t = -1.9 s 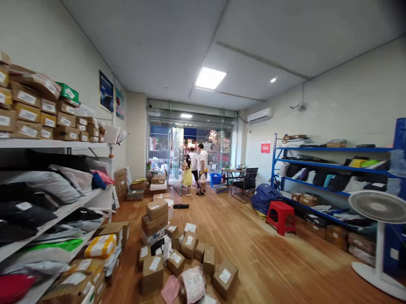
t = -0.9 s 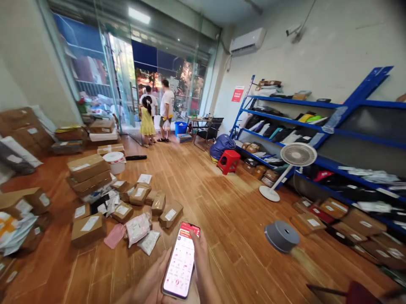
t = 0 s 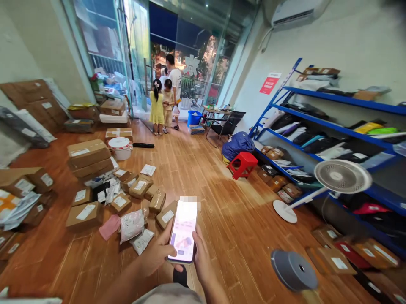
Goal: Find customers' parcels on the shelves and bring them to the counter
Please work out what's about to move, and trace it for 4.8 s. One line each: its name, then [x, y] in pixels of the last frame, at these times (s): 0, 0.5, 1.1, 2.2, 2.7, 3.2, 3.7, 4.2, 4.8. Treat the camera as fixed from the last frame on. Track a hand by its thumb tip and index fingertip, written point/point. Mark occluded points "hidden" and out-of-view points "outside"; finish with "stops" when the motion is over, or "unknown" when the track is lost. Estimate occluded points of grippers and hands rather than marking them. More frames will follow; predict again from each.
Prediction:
smartphone: [183, 231] [185, 218] [185, 222] [186, 232] [186, 238] [182, 241] [184, 243] [180, 236] [185, 237]
left hand: [176, 256]/[175, 213] [183, 233]/[171, 206] [182, 227]/[175, 209] [179, 253]/[177, 214] [180, 261]/[177, 219] [177, 264]/[175, 222] [176, 266]/[170, 225] [174, 256]/[170, 220] [179, 261]/[174, 220]
right hand: [194, 229]/[184, 222] [194, 215]/[186, 205] [194, 218]/[186, 208] [200, 216]/[189, 220] [197, 226]/[189, 232] [189, 235]/[183, 231] [190, 232]/[183, 229] [179, 244]/[181, 228] [184, 227]/[184, 221]

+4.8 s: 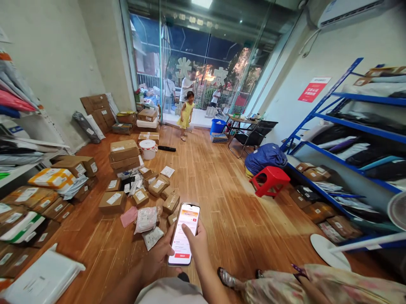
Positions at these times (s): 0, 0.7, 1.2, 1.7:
left hand: [174, 253]/[178, 216] [171, 246]/[177, 215] stops
right hand: [184, 223]/[186, 219] [185, 243]/[185, 219] [183, 238]/[185, 218] unknown

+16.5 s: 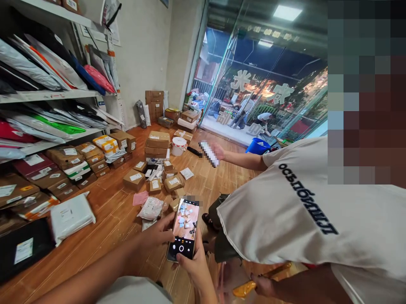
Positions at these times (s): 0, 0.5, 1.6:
smartphone: [185, 231] [180, 228] [172, 232]
right hand: [176, 257]/[192, 219] [168, 254]/[189, 219] [162, 255]/[183, 223]

